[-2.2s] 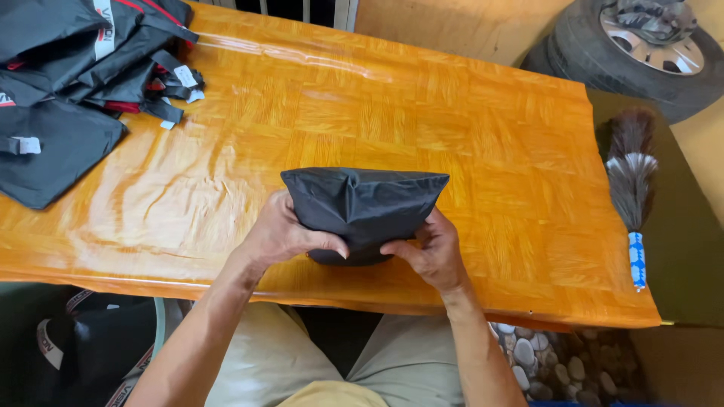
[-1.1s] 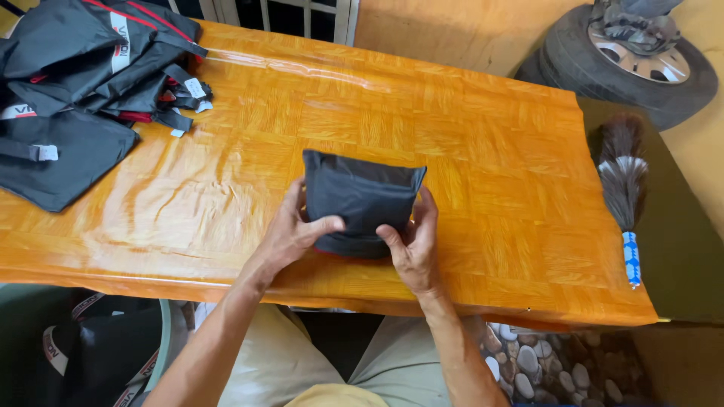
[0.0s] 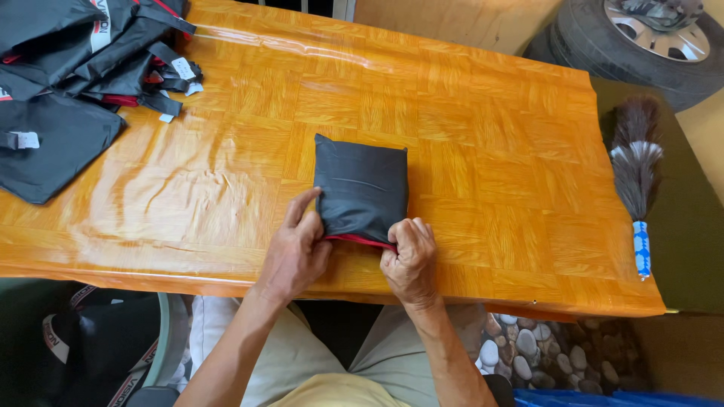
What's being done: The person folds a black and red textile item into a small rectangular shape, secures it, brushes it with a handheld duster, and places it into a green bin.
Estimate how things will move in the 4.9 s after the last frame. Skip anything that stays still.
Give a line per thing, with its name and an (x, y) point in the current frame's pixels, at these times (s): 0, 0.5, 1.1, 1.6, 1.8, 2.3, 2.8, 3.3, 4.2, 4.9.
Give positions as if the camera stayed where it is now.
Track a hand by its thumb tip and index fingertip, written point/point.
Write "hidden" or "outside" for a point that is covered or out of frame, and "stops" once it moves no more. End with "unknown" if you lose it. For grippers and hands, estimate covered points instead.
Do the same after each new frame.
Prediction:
black pouch with red zipper: (361, 191) (367, 206) (365, 211) (368, 205) (370, 202) (374, 207) (372, 207) stops
left hand: (320, 238)/(313, 238) (323, 255)/(314, 255) (328, 251)/(314, 235) (406, 192)/(403, 158) (405, 198)/(400, 144) (406, 228)/(387, 152) (387, 178)/(373, 149) (332, 161)/(311, 124) (400, 219)/(374, 159) (403, 213)/(368, 158)
right hand: (395, 240)/(393, 247) (365, 238)/(388, 232) (331, 189)/(338, 160) (354, 194)/(353, 150) (350, 209)/(358, 152) (376, 190)/(384, 156) (427, 194)/(416, 195) (393, 176)/(389, 156) (369, 190)/(377, 163) (368, 191)/(391, 160)

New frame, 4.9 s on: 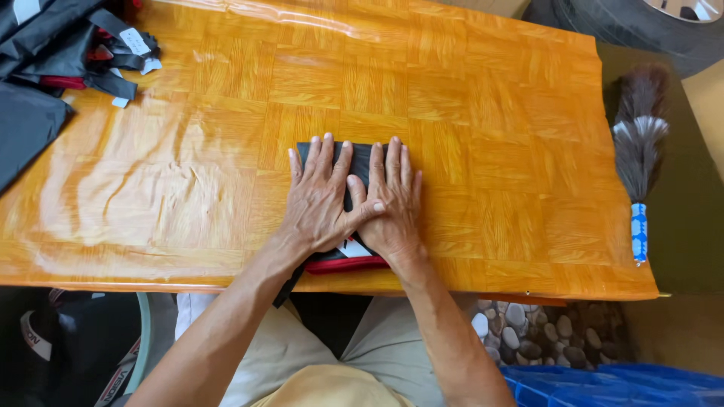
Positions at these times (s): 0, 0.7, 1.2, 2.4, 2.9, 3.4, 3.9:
left hand: (388, 208)/(348, 144) (389, 220)/(355, 144) (386, 225)/(356, 148) (372, 198)/(346, 146) (347, 189)/(344, 160) (349, 188)/(341, 154) (371, 196)/(338, 149)
right hand: (350, 182)/(374, 146) (353, 178)/(375, 149) (353, 180)/(364, 144) (347, 183)/(360, 158) (344, 183)/(360, 153) (346, 177)/(356, 155) (389, 196)/(415, 173)

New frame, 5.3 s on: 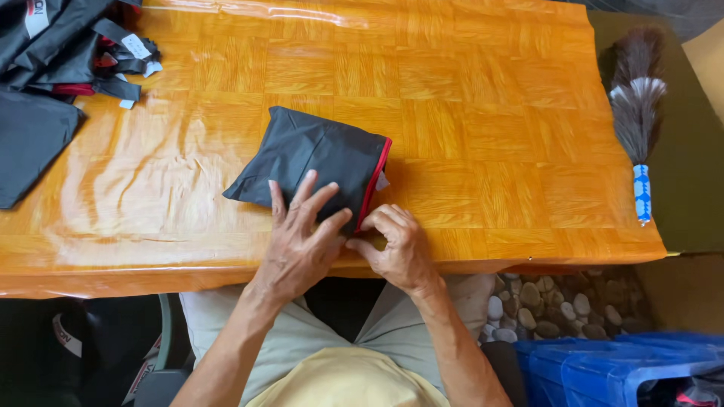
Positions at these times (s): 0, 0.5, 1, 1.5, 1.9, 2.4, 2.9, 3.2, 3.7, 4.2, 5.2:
black pouch with red zipper: (315, 167) (316, 163) (316, 164) (316, 171) (317, 166) (314, 168) (313, 172) (316, 179) (363, 170) (374, 164) (374, 168)
left hand: (343, 236)/(350, 213) (342, 221)/(348, 223) (346, 233)/(347, 235) (364, 245)/(352, 213) (350, 238)/(347, 229) (339, 231)/(329, 237) (311, 238)/(302, 242) (311, 182)/(306, 161) (385, 170)/(378, 118) (402, 164)/(395, 119) (399, 166)/(388, 118)
right hand: (346, 240)/(361, 230) (360, 230)/(367, 237) (360, 229)/(365, 234) (357, 228)/(363, 234) (356, 226)/(363, 234) (369, 213)/(374, 221) (398, 203)/(405, 211) (375, 169)/(381, 159) (355, 136)/(378, 109) (396, 134)/(401, 113) (385, 134)/(397, 115)

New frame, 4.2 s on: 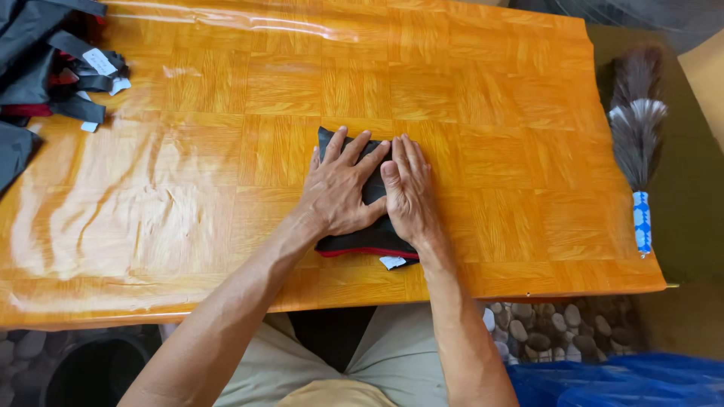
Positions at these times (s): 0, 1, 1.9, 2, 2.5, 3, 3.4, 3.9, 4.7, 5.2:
black pouch with red zipper: (364, 194) (363, 198) (337, 202) (327, 211) (335, 214) (340, 216) (349, 208) (347, 205) (352, 183) (345, 175)
left hand: (395, 198)/(387, 146) (391, 200)/(379, 145) (314, 127)/(321, 108) (312, 167)/(276, 108) (338, 197)/(325, 154) (341, 197)/(339, 158) (357, 197)/(352, 159) (367, 207)/(344, 156) (356, 188)/(295, 125) (357, 221)/(289, 158)
right hand: (388, 164)/(394, 137) (376, 164)/(389, 140) (393, 141)/(398, 110) (357, 158)/(365, 128) (326, 171)/(341, 146) (346, 186)/(355, 158) (358, 190)/(364, 155) (338, 196)/(353, 159) (586, 187)/(622, 173) (643, 203)/(651, 198)

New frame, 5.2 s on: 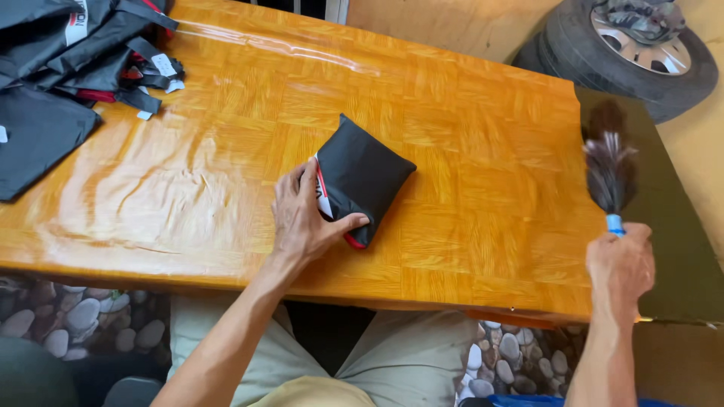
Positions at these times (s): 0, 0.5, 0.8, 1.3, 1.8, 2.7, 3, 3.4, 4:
black pouch with red zipper: (360, 179) (358, 178) (359, 178) (394, 160) (366, 203) (373, 207) (371, 205) (371, 200) (368, 201)
feather duster with blue handle: (611, 173) (435, 151) (431, 172) (480, 143) (381, 200) (420, 196) (430, 185) (484, 182) (467, 179)
left hand: (366, 220)/(314, 159) (363, 218)/(311, 158) (352, 196)/(310, 152) (367, 176)/(390, 159) (357, 210)/(324, 157) (376, 219)/(315, 153) (364, 211)/(325, 149) (393, 215)/(329, 195) (394, 188)/(367, 143)
right hand: (617, 238)/(625, 234) (474, 229)/(469, 202) (478, 251)/(471, 226) (531, 259)/(533, 227) (457, 278)/(452, 246) (498, 278)/(497, 248) (472, 279)/(472, 260) (499, 281)/(504, 259) (478, 303)/(484, 275)

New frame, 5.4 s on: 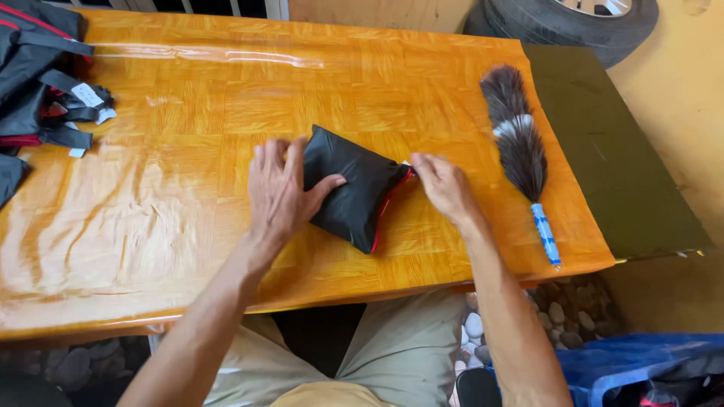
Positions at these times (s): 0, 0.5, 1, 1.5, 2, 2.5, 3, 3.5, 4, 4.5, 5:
black pouch with red zipper: (345, 187) (275, 248) (265, 247) (280, 228) outside outside outside outside hidden hidden hidden
feather duster with blue handle: (520, 153) (520, 153) (520, 153) (520, 153) (520, 153) (520, 153) (520, 153) (520, 153) (520, 153) (530, 147) (469, 143)
left hand: (345, 181)/(305, 136) (209, 205)/(249, 213) (215, 224)/(203, 189) (144, 313)/(204, 261) outside outside outside outside (248, 322)/(246, 235) (383, 266)/(372, 183) (367, 258)/(359, 186)
right hand: (417, 157)/(410, 158) (302, 216)/(311, 191) (281, 236)/(330, 178) (315, 192)/(322, 167) outside outside outside (14, 397)/outside (338, 258)/(348, 227) (527, 207)/(534, 194) (484, 205)/(489, 184)

